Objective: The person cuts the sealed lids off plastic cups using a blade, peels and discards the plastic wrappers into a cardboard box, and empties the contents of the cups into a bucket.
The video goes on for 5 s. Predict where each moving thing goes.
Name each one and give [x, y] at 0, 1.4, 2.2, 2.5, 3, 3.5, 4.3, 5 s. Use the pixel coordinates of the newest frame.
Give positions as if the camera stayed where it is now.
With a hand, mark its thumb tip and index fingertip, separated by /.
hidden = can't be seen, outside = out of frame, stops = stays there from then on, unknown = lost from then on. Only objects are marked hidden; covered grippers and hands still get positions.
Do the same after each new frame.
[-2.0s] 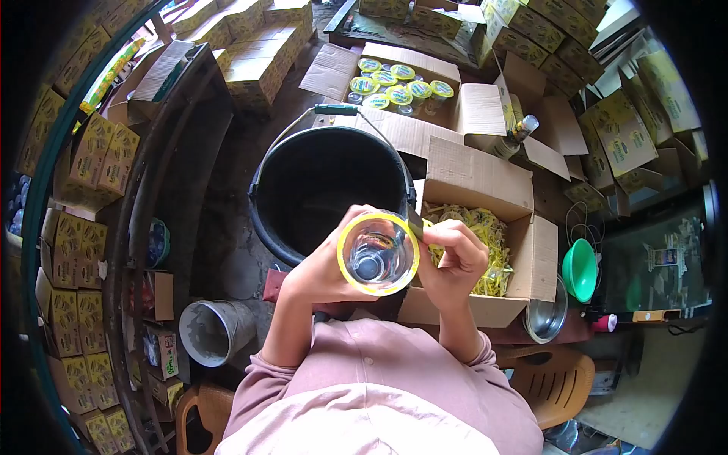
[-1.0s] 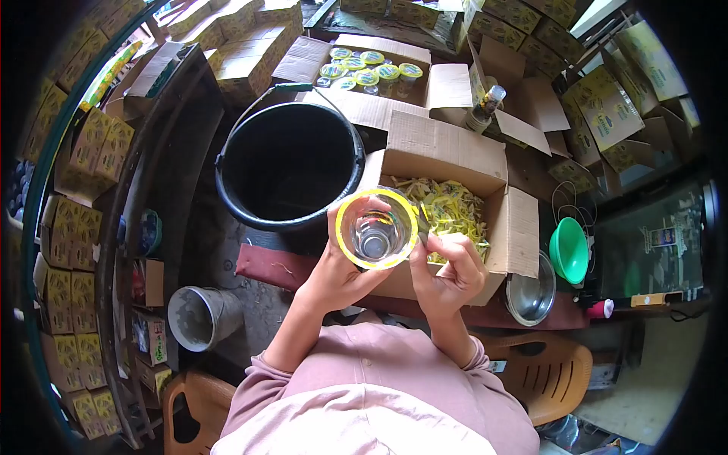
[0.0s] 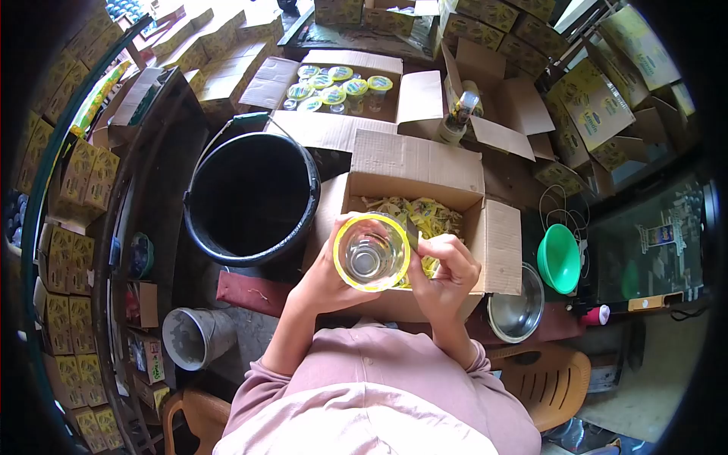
flat metal blade: [413, 235] [417, 232] [420, 235] [417, 231] [417, 229] [423, 233] [424, 236] [436, 232]
left hand: [384, 286]/[371, 222] [391, 270]/[377, 213] [393, 274]/[382, 221] [389, 277]/[388, 225] [391, 280]/[394, 232] [397, 270]/[381, 217] [400, 267]/[385, 217] [398, 266]/[377, 218]
right hand: [410, 251]/[416, 244] [413, 247]/[421, 241] [414, 250]/[421, 244] [415, 246]/[421, 237] [417, 245]/[422, 236] [418, 249]/[426, 241] [418, 250]/[425, 244] [429, 247]/[437, 242]

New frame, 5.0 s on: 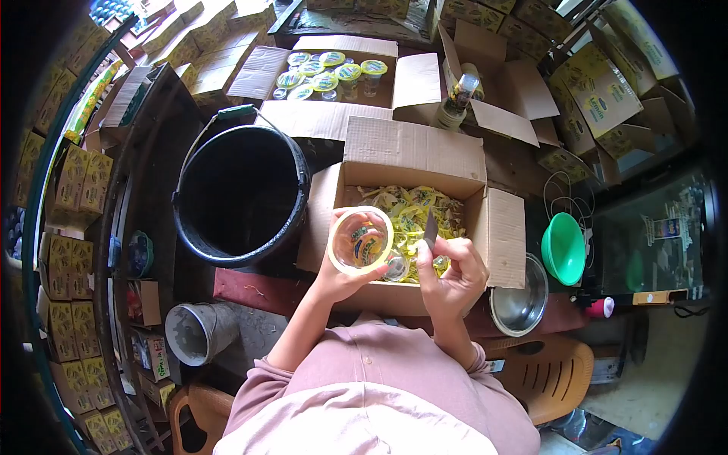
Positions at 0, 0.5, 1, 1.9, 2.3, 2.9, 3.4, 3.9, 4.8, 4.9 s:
clear plastic cup with yellow rim: [363, 242] [367, 245] [375, 251] [374, 247] [374, 246] [374, 252] [368, 249] [377, 260] [375, 258] [378, 266]
flat metal blade: [431, 231] [408, 247] [417, 226] [411, 232] stops
left hand: [391, 268]/[366, 216] [395, 275]/[372, 219] [396, 280]/[383, 224] [388, 275]/[383, 221] [393, 276]/[384, 221] [392, 281]/[387, 229] [389, 280]/[382, 227] [390, 294]/[395, 239] [385, 295]/[391, 236] [386, 300]/[396, 241]
right hand: [423, 247]/[432, 242] [403, 253]/[409, 249] [412, 243]/[420, 237] [413, 248]/[415, 243] [411, 244]/[416, 236] [409, 250]/[414, 242] stops

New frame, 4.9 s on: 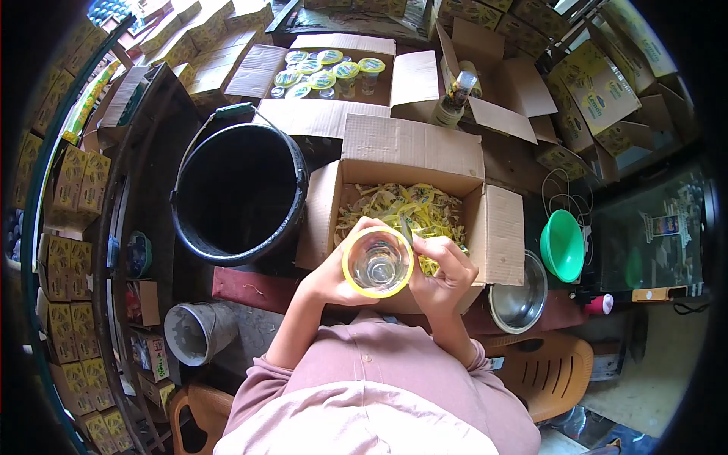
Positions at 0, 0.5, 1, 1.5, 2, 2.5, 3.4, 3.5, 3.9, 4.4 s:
clear plastic cup with yellow rim: [378, 263] [370, 239] [375, 246] [381, 251] [365, 246] [276, 201] [243, 195] [244, 192] [245, 192] [254, 190]
flat metal blade: [406, 231] [411, 241] [418, 237] [416, 226] [431, 248] [447, 258] [485, 283] [484, 283] [484, 279] [498, 276]
left hand: [385, 297]/[395, 238] [386, 271]/[375, 212] [386, 277]/[381, 220] [387, 281]/[388, 227] [382, 275]/[366, 215] [242, 203]/[258, 174] [226, 202]/[238, 182] [225, 203]/[236, 183] [227, 206]/[236, 183] [230, 197]/[243, 180]
right hand: [409, 247]/[414, 240] [409, 252]/[415, 246] [414, 251]/[420, 245] [415, 238]/[422, 231] [435, 255]/[431, 225] [446, 264]/[461, 217] [484, 282]/[510, 270] [481, 283]/[507, 271] [482, 279]/[511, 271] [312, 224]/[325, 160]

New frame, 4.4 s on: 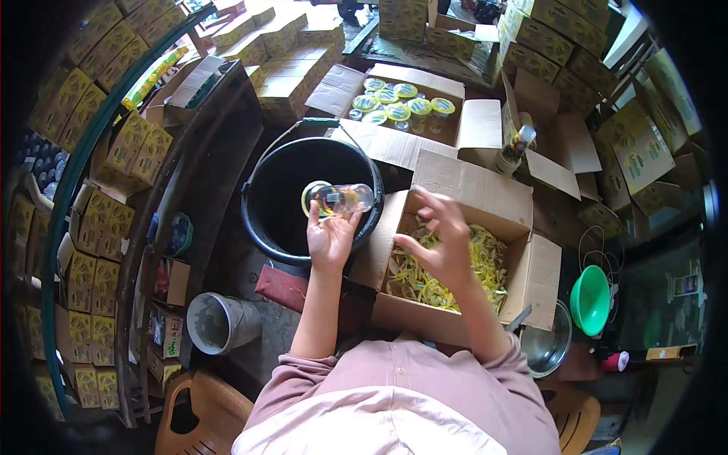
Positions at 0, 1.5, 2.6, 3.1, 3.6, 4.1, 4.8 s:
clear plastic cup with yellow rim: [337, 200] [364, 191] [524, 140] stops
plastic cup with yellow lemon lid: [436, 124] [436, 124] [436, 124] [436, 124] [436, 124] [423, 136] [433, 114]
left hand: [311, 201]/[328, 189] [260, 213]/[251, 204] [267, 207]/[266, 205] [268, 206]/[267, 205] [277, 205]/[260, 194] stops
right hand: [398, 240]/[420, 187] [400, 205]/[390, 187] [507, 147]/[534, 138] [504, 153]/[532, 142] [434, 130]/[444, 122] [410, 127]/[421, 130] [427, 114]/[436, 101]

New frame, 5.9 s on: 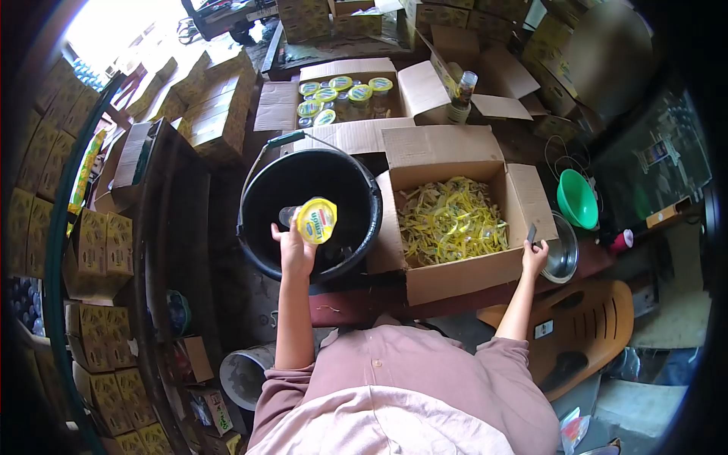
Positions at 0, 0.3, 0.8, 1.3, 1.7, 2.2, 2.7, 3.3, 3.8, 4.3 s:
flat metal blade: [530, 237] [534, 236] [356, 141] [344, 131] [321, 207] [318, 210] [322, 211] [342, 214] [403, 213] [385, 204]
plastic cup with yellow lemon lid: [309, 220] [321, 223] [331, 228] [325, 217] [320, 216] [322, 218] [326, 218] [320, 216] [309, 208] [313, 205]
left hand: [296, 214]/[274, 225] [301, 216]/[309, 197] [336, 252]/[317, 199] [350, 230]/[322, 197] [339, 223]/[313, 195] [339, 227]/[317, 197] [344, 228]/[320, 197] [340, 225]/[312, 195] [327, 217]/[308, 187] [329, 214]/[295, 187]
right hand: [525, 240]/[541, 240] [534, 240]/[540, 240] [350, 159]/[359, 154] [339, 143]/[344, 137] [346, 214]/[328, 202] [344, 221]/[321, 212] [348, 223]/[327, 213] [375, 220]/[353, 215] [420, 221]/[412, 210] [399, 217]/[394, 199]

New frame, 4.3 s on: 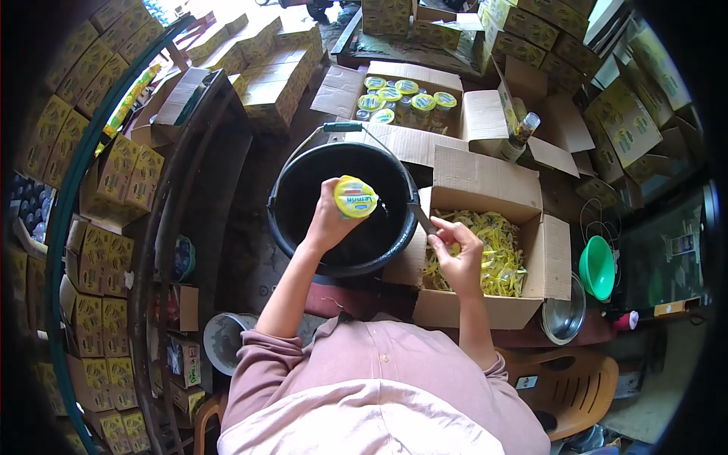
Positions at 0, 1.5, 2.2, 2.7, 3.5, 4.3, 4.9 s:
flat metal blade: [423, 221] [343, 197] [388, 225] [446, 224] [437, 243] [469, 248] [453, 258]
plastic cup with yellow lemon lid: [351, 199] [342, 198] [331, 209] [322, 221] [315, 207] [312, 192] [307, 202]
left hand: [366, 214]/[340, 178] [360, 206]/[325, 184] [348, 216]/[341, 186] [339, 227]/[349, 208] [332, 218]/[344, 198] [327, 205]/[343, 186] [317, 212]/[329, 192]
right hand: [433, 238]/[434, 220] [364, 219]/[354, 206] [403, 239]/[397, 225] [445, 237]/[453, 226] [441, 253]/[448, 244] [470, 261]/[477, 251] [450, 270]/[462, 264]

